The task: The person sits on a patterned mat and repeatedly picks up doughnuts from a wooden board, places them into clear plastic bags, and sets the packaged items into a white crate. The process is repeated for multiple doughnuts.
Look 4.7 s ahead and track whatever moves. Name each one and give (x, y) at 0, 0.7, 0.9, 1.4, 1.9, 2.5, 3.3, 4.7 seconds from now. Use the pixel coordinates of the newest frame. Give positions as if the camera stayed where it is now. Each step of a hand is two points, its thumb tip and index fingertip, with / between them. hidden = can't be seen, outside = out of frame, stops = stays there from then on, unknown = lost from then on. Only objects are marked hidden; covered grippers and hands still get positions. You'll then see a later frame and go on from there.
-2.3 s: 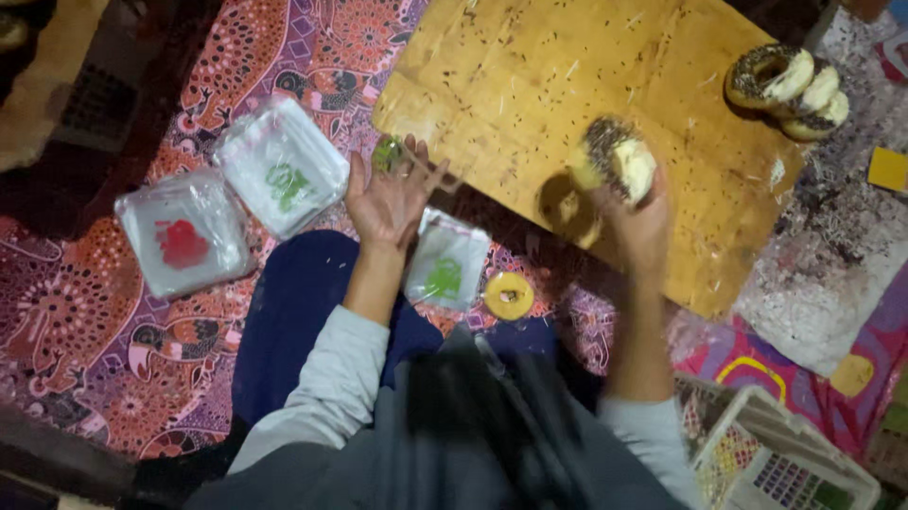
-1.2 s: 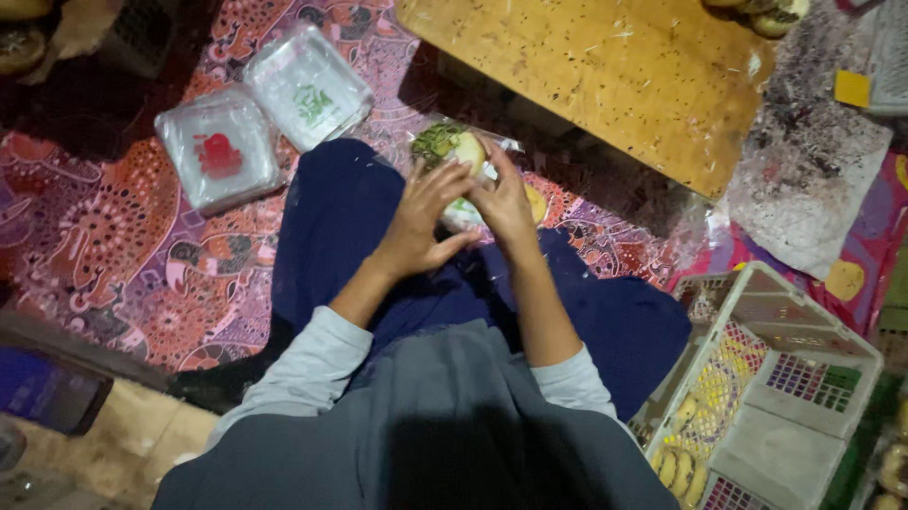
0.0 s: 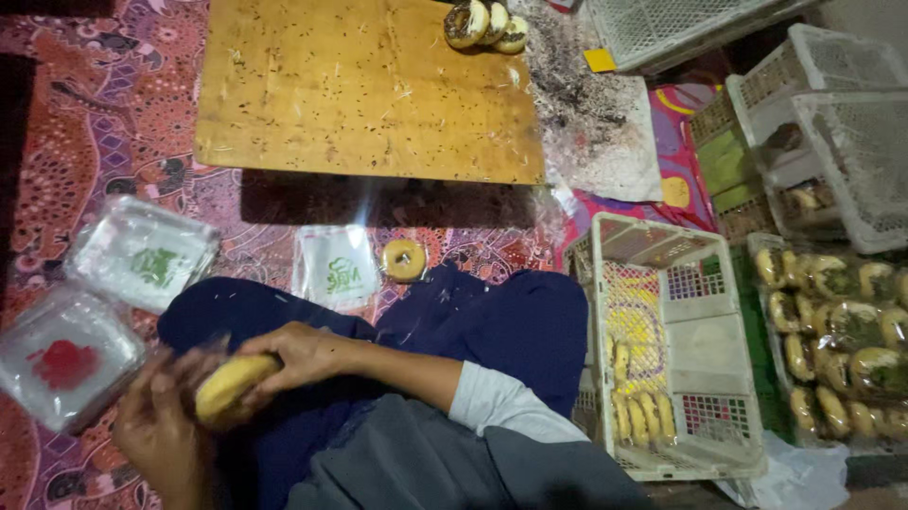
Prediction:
chocolate sprinkle doughnut with cream: (234, 388) (235, 379) (260, 370) (250, 399) (234, 386) (264, 373) (261, 348) (384, 254)
clear plastic bag with green logo: (224, 380) (227, 368) (253, 360) (243, 390) (227, 375) (259, 365) (261, 348) (384, 254)
left hand: (171, 375)/(180, 360) (172, 350)/(184, 341) (205, 350)/(211, 338) (211, 357)/(223, 355) (195, 364)/(202, 352) (208, 366)/(223, 362) (236, 381)/(237, 390) (305, 256)/(305, 249)
right hand: (256, 401)/(233, 361) (255, 341)/(242, 327) (266, 320)/(252, 311) (228, 365)/(194, 349) (307, 317)/(294, 295) (277, 316)/(262, 330) (295, 328)/(296, 320) (392, 251)/(413, 225)

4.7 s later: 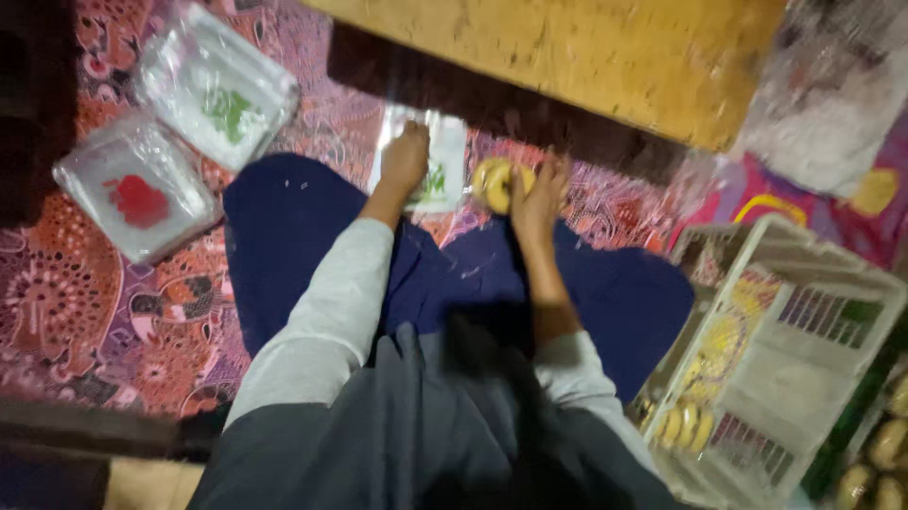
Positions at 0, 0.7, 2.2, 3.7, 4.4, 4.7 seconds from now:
chocolate sprinkle doughnut with cream: (502, 184) hidden (504, 208) stops
chocolate sprinkle doughnut with cream: outside outside outside (297, 366) (286, 412) (236, 401)
clear plastic bag with green logo: (502, 184) hidden (504, 208) stops
clear plastic bag with green logo: (426, 163) (434, 183) (358, 86) (348, 290) (332, 331) (289, 302)
left hand: (416, 148)/(418, 139) (419, 123)/(408, 95) (302, 77)/(345, 61) (326, 290)/(331, 279) (307, 293)/(311, 283) (282, 307)/(286, 288)
right hand: (511, 180)/(546, 158) (455, 159)/(462, 123) outside (368, 276)/(373, 249) (330, 279)/(297, 257) (393, 292)/(379, 238)

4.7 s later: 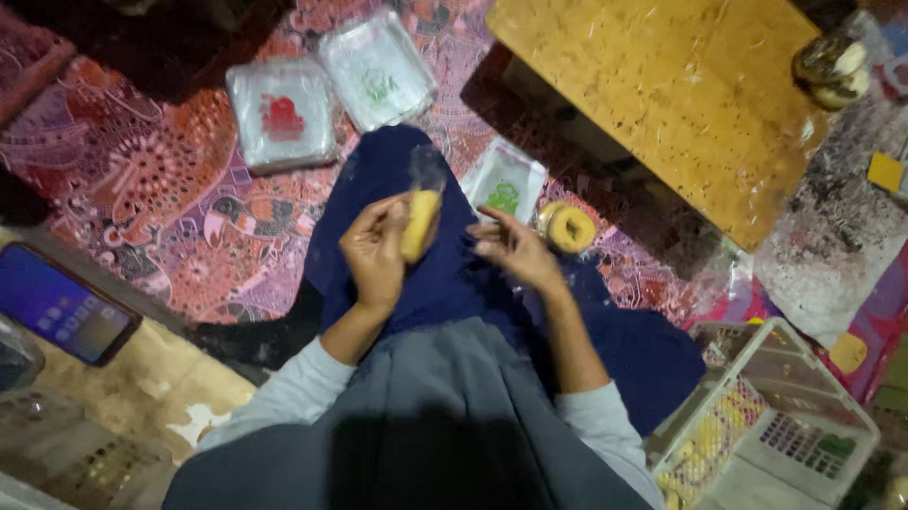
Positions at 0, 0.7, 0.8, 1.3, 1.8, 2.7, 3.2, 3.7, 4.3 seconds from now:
chocolate sprinkle doughnut with cream: (570, 228) (570, 228) (570, 228) (570, 228) (570, 228) hidden hidden (705, 365) hidden
chocolate sprinkle doughnut with cream: (418, 225) (421, 243) (421, 197) (419, 211) (485, 212) (586, 219) (577, 230) (725, 396) (741, 494)
doughnut in clear wrapper: (552, 221) (552, 221) (552, 221) (552, 221) (552, 221) hidden hidden (698, 344) hidden
clear plastic bag with green logo: (570, 228) (570, 228) (570, 228) (570, 228) (570, 228) hidden hidden (705, 365) hidden
clear plastic bag with green logo: (421, 207) (416, 233) (415, 197) (419, 211) (476, 215) (579, 221) (568, 230) (702, 385) (733, 492)
left hand: (411, 211)/(417, 199) (382, 199)/(390, 204) (374, 193)/(380, 201) (387, 222)/(382, 237) (443, 220)/(436, 232) (565, 208)/(546, 193) (555, 226)/(554, 225) (660, 356)/(681, 308) (551, 274)/(554, 263)
right hand: (480, 246)/(482, 200) (454, 202)/(439, 200) (467, 186)/(455, 188) (459, 231)/(465, 241) (512, 248)/(524, 228) (584, 226)/(615, 226) (607, 231)/(597, 227) (719, 404)/(734, 377) (712, 480)/(754, 495)

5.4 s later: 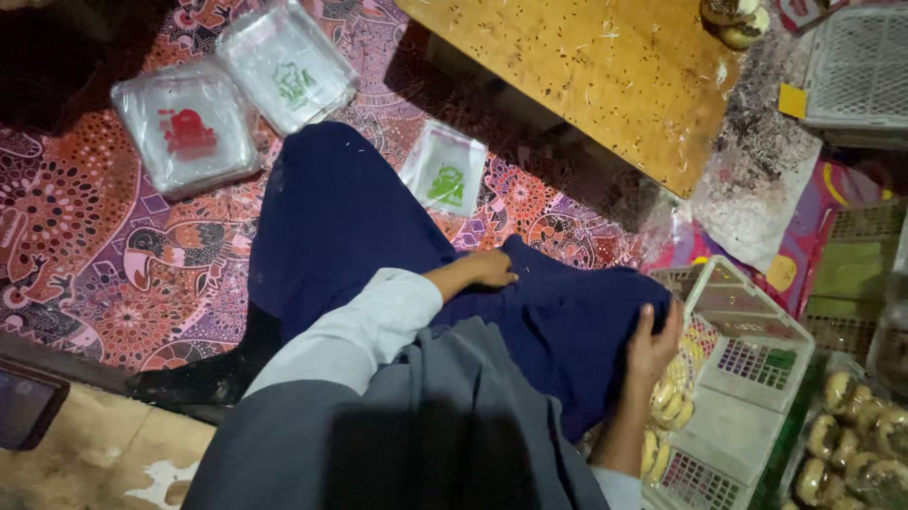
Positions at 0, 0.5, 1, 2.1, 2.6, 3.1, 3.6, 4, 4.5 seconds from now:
clear plastic bag with green logo: (445, 169) (447, 163) (465, 186) (471, 187) (477, 185) (493, 139) (520, 132) (524, 133) (488, 40)
left hand: (518, 278)/(503, 269) (429, 188)/(429, 180) (464, 151)/(465, 145) (482, 163)/(473, 137) (472, 159)/(472, 159) (467, 115)/(465, 112) (526, 150)/(531, 137) (528, 85)/(530, 71) outside/(489, 2)
right hand: (647, 306)/(677, 297) (450, 187)/(469, 161) (622, 204)/(629, 202) (493, 183)/(493, 171) (501, 201)/(502, 184) (555, 327)/(566, 304) (518, 151)/(540, 98) (535, 144)/(527, 134) (690, 62)/(761, 8)

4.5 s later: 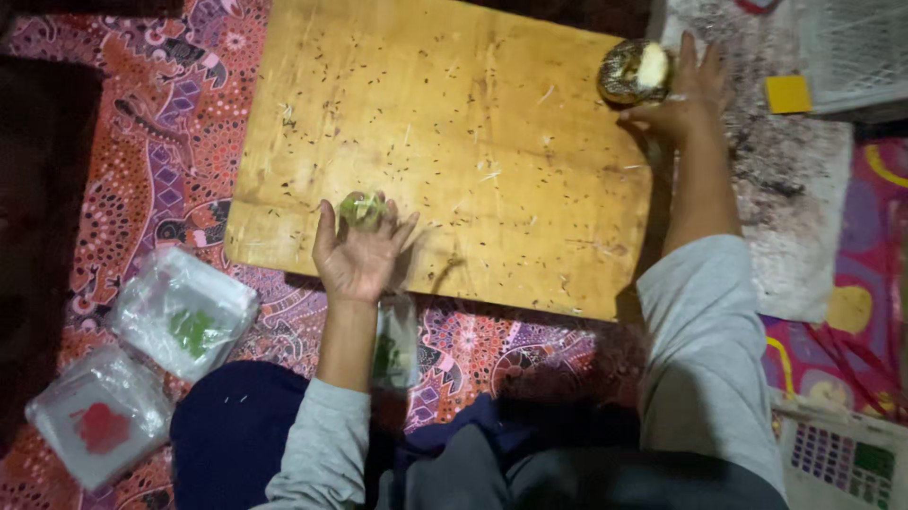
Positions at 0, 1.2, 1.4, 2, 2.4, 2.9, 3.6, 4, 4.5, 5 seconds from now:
chocolate sprinkle doughnut with cream: (634, 72) (417, 323) (390, 355) outside outside (285, 487) (314, 496) (258, 433) (391, 371) (456, 338)
clear plastic bag with green logo: (372, 224) (423, 305) (410, 327) (296, 473) (304, 473) (290, 447) (318, 467) (268, 418) (394, 364) (458, 335)
clear plastic bag with green logo: hidden hidden hidden (376, 351) (376, 351) (376, 351) (376, 351) (376, 351) (376, 351) (391, 314)
left hand: (322, 205)/(351, 198) (448, 386)/(427, 364) (436, 451)/(427, 419) (252, 484)/(256, 464) (265, 489)/(267, 472) (218, 501)/(201, 471) (273, 470)/(282, 460) (208, 496)/(223, 498) (351, 402)/(347, 405) (378, 297)/(382, 289)
right hand: (626, 122)/(687, 41) (439, 340)/(463, 291) (416, 365)/(427, 307) outside (285, 463)/(251, 440) (323, 462)/(310, 430) (314, 458)/(317, 433) (319, 433)/(323, 433) (406, 358)/(412, 345) (461, 311)/(479, 291)

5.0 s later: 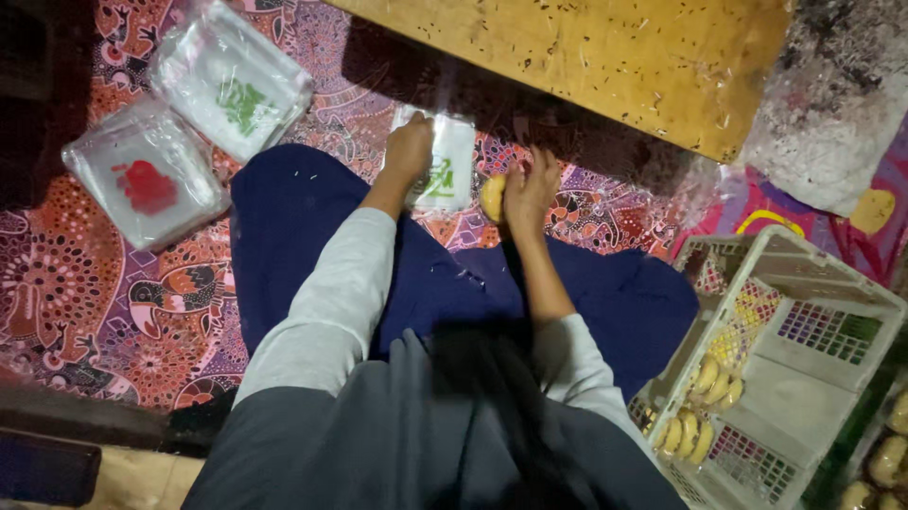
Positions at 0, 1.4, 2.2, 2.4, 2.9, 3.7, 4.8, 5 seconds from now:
chocolate sprinkle doughnut with cream: (497, 198) hidden (509, 215) stops
chocolate sprinkle doughnut with cream: hidden hidden outside outside (562, 84) (527, 114) (351, 287) (355, 286)
clear plastic bag with green logo: (497, 198) hidden (509, 215) stops
clear plastic bag with green logo: (434, 160) (567, 90) (543, 41) (526, 15) (528, 28) (532, 146) (342, 285) (344, 288)
left hand: (421, 142)/(428, 134) (499, 144)/(525, 87) outside outside outside (554, 222)/(556, 207) (312, 257)/(328, 250) (326, 251)/(335, 240)
right hand: (511, 167)/(532, 150) (525, 137)/(540, 84) (764, 2)/outside (752, 5)/outside (562, 126)/(606, 59) (519, 167)/(578, 109) (343, 292)/(349, 283) (345, 287)/(327, 277)

